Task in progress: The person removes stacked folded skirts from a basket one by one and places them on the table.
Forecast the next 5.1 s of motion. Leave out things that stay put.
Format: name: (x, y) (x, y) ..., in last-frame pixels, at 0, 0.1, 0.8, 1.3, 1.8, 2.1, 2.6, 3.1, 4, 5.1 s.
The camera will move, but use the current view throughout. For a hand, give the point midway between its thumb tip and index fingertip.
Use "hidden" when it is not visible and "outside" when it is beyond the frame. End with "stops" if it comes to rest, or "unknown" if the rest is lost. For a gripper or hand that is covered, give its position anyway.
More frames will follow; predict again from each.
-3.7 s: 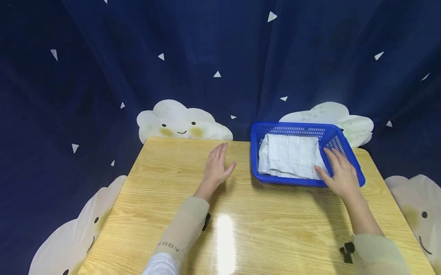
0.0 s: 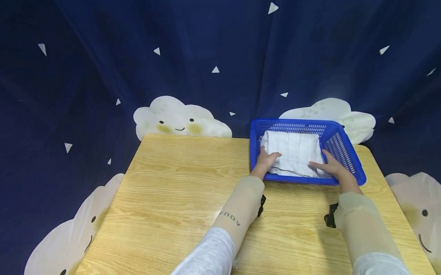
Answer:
white folded skirt: (293, 154) (293, 154) (293, 154) (293, 153) (293, 155) (293, 155) (292, 155) (292, 154) (294, 152) (298, 145)

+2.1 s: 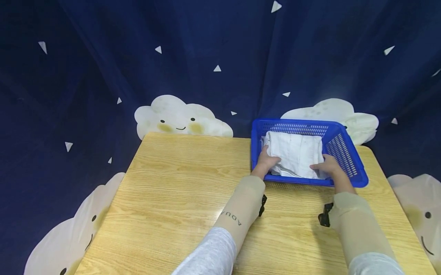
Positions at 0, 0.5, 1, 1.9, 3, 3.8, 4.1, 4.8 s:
white folded skirt: (294, 155) (294, 155) (294, 155) (296, 153) (300, 146) (294, 142) (290, 141) (277, 139)
left hand: (275, 152) (275, 152) (276, 152) (277, 150) (278, 144) (270, 141) (266, 141) (251, 141)
right hand: (317, 162) (318, 160) (320, 157) (324, 152) (327, 145) (320, 142) (319, 140) (304, 139)

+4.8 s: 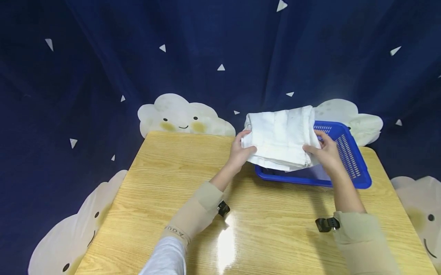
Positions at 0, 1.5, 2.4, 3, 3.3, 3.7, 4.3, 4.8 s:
white folded skirt: (280, 139) (247, 141) (230, 144) (221, 146) (217, 149) (214, 151) (213, 156) (214, 156)
left hand: (254, 141) (222, 143) (208, 146) (200, 149) (197, 151) (194, 153) (193, 157) (195, 159)
right hand: (307, 139) (275, 142) (257, 146) (247, 148) (243, 150) (239, 152) (237, 157) (237, 157)

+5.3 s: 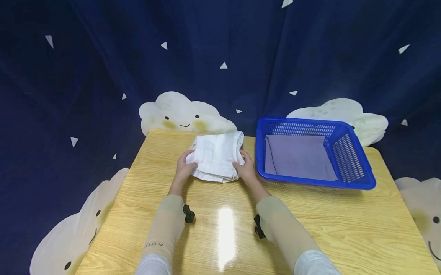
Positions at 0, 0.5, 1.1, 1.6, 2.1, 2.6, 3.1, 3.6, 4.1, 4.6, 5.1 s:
left hand: (198, 158) (197, 159) (197, 160) (197, 161) (197, 161) (196, 161) (193, 161) (192, 159) (195, 157) (201, 155) (212, 152)
right hand: (239, 156) (239, 157) (241, 160) (242, 162) (243, 162) (244, 162) (243, 163) (238, 161) (238, 160) (253, 154) (268, 152)

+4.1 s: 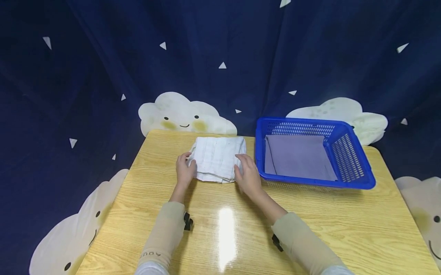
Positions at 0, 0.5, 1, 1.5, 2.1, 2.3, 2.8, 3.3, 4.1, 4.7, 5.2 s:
left hand: (195, 157) (200, 156) (211, 152) (226, 151) (244, 149) (248, 149) (259, 149) (267, 146) (280, 146) (282, 150) (281, 151)
right hand: (237, 160) (253, 154) (267, 152) (284, 151) (302, 153) (307, 153) (319, 152) (327, 151) (331, 151) (330, 153) (330, 155)

